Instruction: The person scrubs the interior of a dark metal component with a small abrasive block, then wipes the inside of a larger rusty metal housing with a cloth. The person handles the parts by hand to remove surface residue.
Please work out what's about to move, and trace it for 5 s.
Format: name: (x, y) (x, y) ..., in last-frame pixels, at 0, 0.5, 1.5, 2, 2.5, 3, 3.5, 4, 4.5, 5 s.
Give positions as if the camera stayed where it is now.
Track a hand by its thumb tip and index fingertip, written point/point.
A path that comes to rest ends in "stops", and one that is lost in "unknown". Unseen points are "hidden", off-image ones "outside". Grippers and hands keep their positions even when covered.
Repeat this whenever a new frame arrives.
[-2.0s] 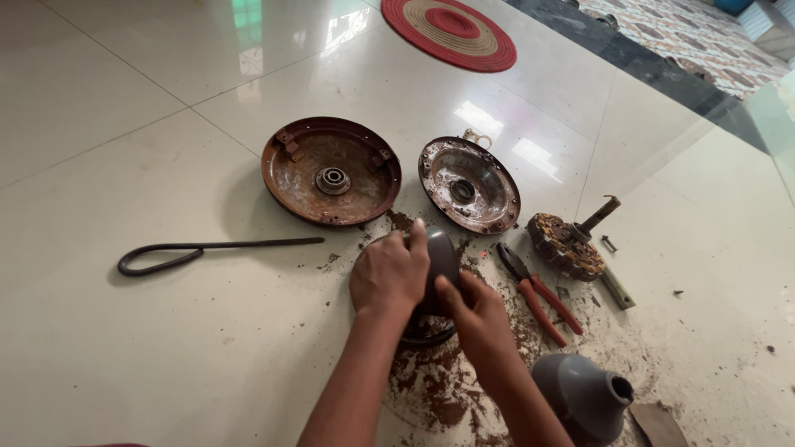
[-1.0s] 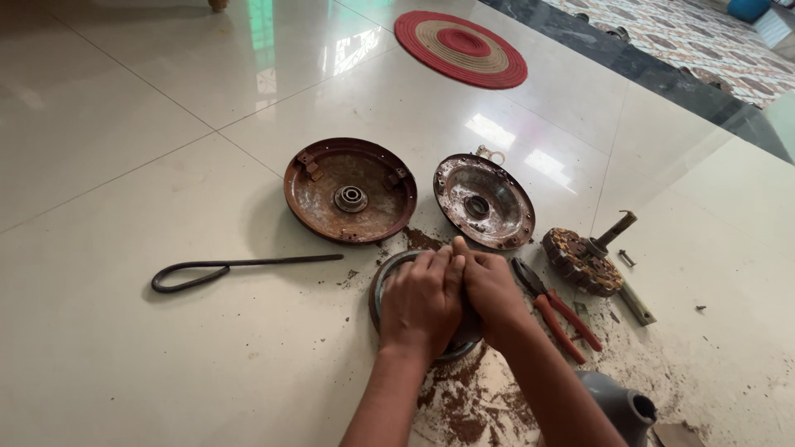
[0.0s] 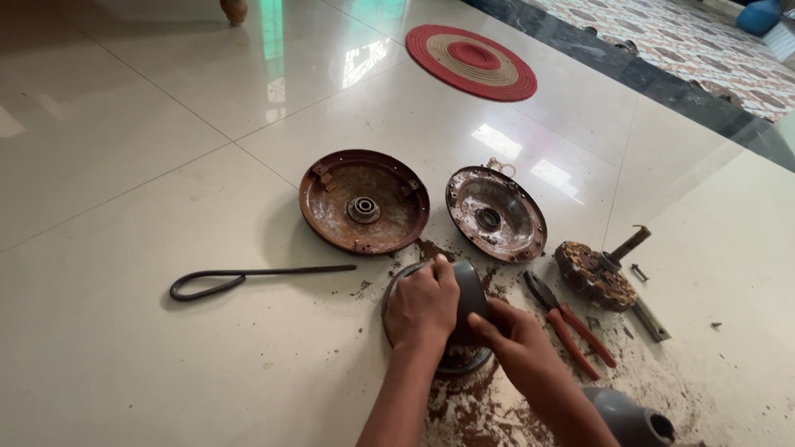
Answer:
dark cone-shaped fan canopy: (462, 302) (461, 302) (462, 305) (459, 317) (461, 315) (463, 314) (462, 317) (455, 314) (470, 343) (500, 378)
left hand: (436, 261)/(437, 274) (438, 258)/(443, 274) (431, 262)/(436, 285) (449, 274)/(436, 275) (449, 271)/(440, 274) (451, 268)/(438, 271) (453, 272)/(441, 277) (370, 230)/(413, 247) (371, 229)/(413, 249) (391, 232)/(422, 262)
right hand: (472, 317)/(465, 315) (475, 303)/(463, 305) (461, 320)/(452, 325) (481, 282)/(442, 298) (521, 261)/(449, 286) (461, 325)/(449, 340) (461, 309)/(444, 316) (514, 314)/(493, 298) (515, 333)/(495, 336) (533, 292)/(517, 282)

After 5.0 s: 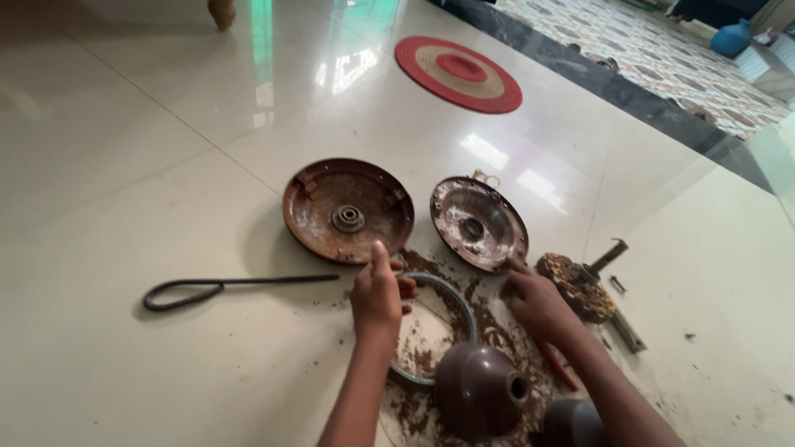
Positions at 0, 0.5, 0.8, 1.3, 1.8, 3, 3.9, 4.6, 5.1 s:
dark cone-shaped fan canopy: (479, 390) (479, 390) (479, 390) (479, 390) (519, 329) (549, 338) stops
silvery rusty motor housing cover: (478, 225) (480, 226) (470, 237) (461, 281) (398, 221) (500, 257) (384, 303) (389, 304) (396, 311)
left hand: (375, 242)/(406, 272) (383, 255)/(402, 272) (390, 258)/(405, 276) (434, 265)/(436, 266) (372, 247)/(360, 236) (449, 263)/(460, 230) (357, 323)/(353, 315) (364, 331)/(356, 342) (361, 325)/(328, 317)
right hand: (516, 303)/(500, 292) (495, 282)/(494, 272) (490, 283)/(482, 275) (505, 361)/(510, 320) (455, 376)/(437, 325) outside (423, 378)/(421, 364) (416, 394)/(410, 364) (427, 380)/(425, 345)

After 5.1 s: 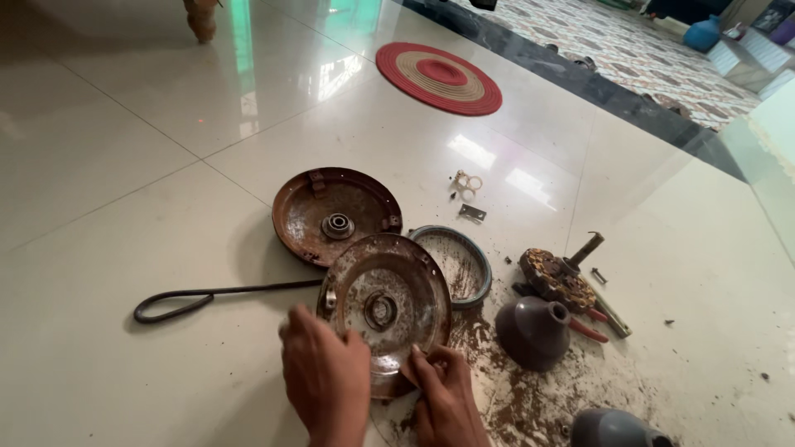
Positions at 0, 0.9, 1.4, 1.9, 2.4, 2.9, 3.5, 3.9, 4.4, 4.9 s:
silvery rusty motor housing cover: (383, 313) (361, 287) (363, 284) (365, 300) (367, 288) (370, 290) (371, 294) (371, 292) (371, 294) (358, 288)
small brown sandpaper piece: (411, 369) (423, 322) (431, 303) (419, 320) (439, 312) (436, 314) (432, 316) (428, 312) (427, 316) (417, 314)
left hand: (351, 330)/(318, 323) (320, 275)/(315, 264) (322, 274)/(316, 251) (326, 270)/(321, 249) (334, 270)/(325, 246) (334, 272)/(306, 239) (332, 279)/(315, 254) (329, 275)/(310, 244) (331, 275)/(315, 250) (320, 265)/(306, 242)
right hand: (418, 380)/(414, 346) (427, 339)/(424, 317) (441, 321)/(431, 304) (433, 329)/(416, 302) (443, 319)/(435, 302) (441, 320)/(443, 313) (436, 324)/(432, 309) (437, 324)/(426, 303) (433, 320)/(424, 298) (430, 318)/(420, 301)

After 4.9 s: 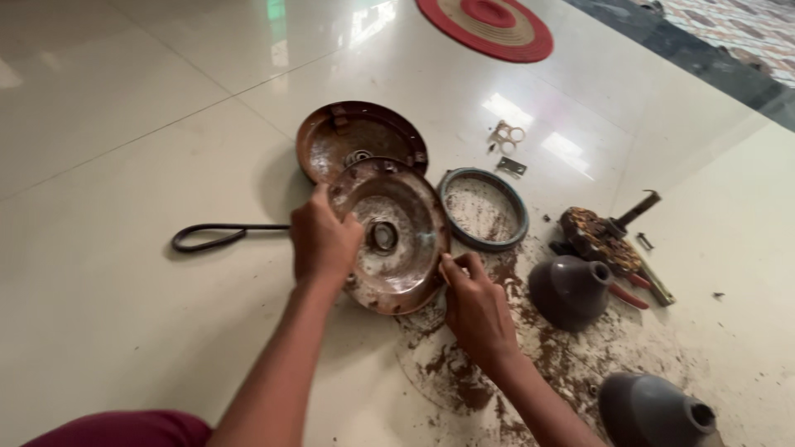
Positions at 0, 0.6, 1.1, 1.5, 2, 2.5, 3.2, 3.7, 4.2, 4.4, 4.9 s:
silvery rusty motor housing cover: (386, 236) (384, 242) (381, 241) (379, 239) (374, 239) (381, 258) (394, 236) (400, 237) stops
small brown sandpaper piece: (445, 267) (444, 272) (437, 281) (471, 254) (440, 283) (461, 298) (481, 253) (486, 260) (467, 256) (467, 256) (461, 268)
left hand: (350, 210)/(336, 186) (348, 218)/(340, 195) (344, 219)/(326, 193) (340, 221)/(321, 199) (425, 294)/(412, 236) (442, 320)/(420, 261) (460, 287)/(434, 238) (457, 280)/(456, 235) (464, 284)/(437, 247) (465, 284)/(438, 249) (461, 289)/(437, 246)
right hand: (458, 271)/(448, 254) (450, 275)/(438, 246) (448, 280)/(439, 269) (468, 277)/(462, 257) (447, 293)/(443, 268) (471, 301)/(455, 267) (473, 256)/(482, 247) (480, 266)/(480, 258) (474, 260)/(468, 260) (472, 261)/(474, 263) (471, 275)/(469, 275)

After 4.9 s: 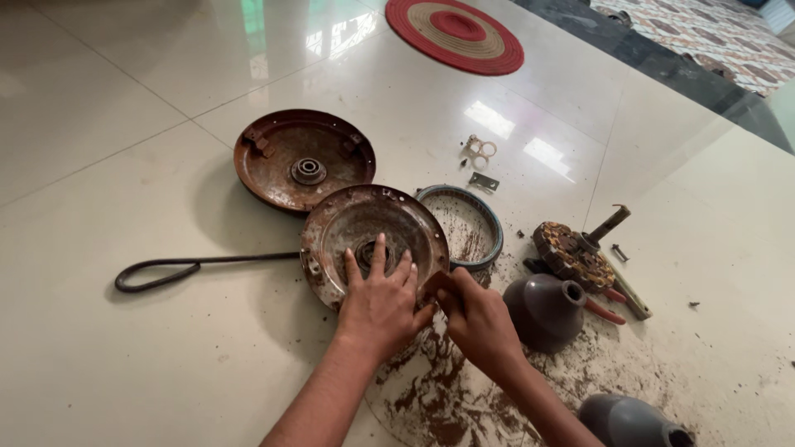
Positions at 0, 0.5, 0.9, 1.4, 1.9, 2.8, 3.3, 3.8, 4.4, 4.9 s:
small brown sandpaper piece: (437, 287) (459, 274) (452, 271) (454, 275) (452, 276) (447, 282) stops
left hand: (438, 310)/(413, 265) (439, 310)/(413, 263) (442, 311)/(415, 264) (439, 314)/(413, 269) (440, 316)/(415, 265) (440, 320)/(419, 273) (442, 321)/(416, 272) (442, 319)/(416, 270) (442, 317)/(414, 282) (435, 316)/(420, 282)
right hand: (447, 295)/(445, 294) (453, 285)/(459, 277) (458, 286)/(452, 279) (456, 287)/(452, 282) (455, 289)/(452, 286) (450, 292)/(451, 292) (450, 286)/(449, 287) (447, 282)/(444, 282) (449, 290)/(448, 291) (445, 283)/(444, 278)

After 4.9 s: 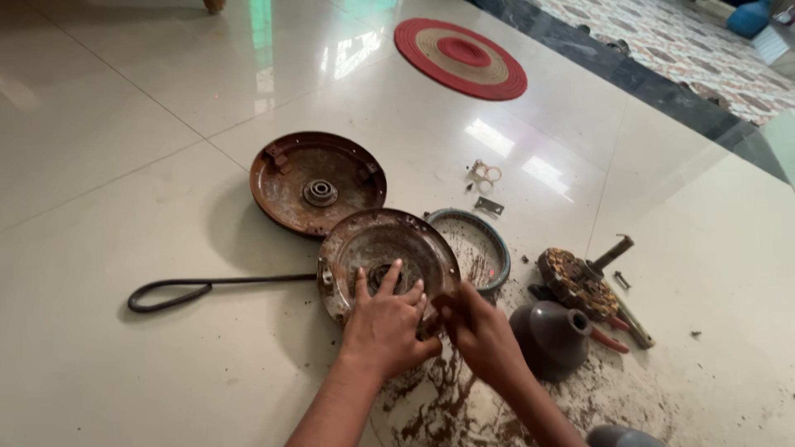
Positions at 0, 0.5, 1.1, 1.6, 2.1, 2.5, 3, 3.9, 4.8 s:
small brown sandpaper piece: (446, 305) (448, 302) (460, 296) (460, 304) (466, 313) (437, 337) (449, 327) (431, 340) (438, 330)
left hand: (438, 339)/(423, 303) (437, 343)/(407, 342) (434, 341)/(418, 295) (441, 339)/(422, 296) (440, 340)/(423, 296) (417, 345)/(422, 291) (424, 344)/(421, 291) (428, 327)/(423, 290) (433, 348)/(421, 302)
right hand: (448, 306)/(448, 300) (452, 313)/(448, 299) (452, 302)/(469, 298) (447, 318)/(443, 306) (465, 311)/(463, 294) (440, 351)/(447, 309) (475, 341)/(457, 306) (461, 333)/(439, 301) (464, 331)/(443, 291)

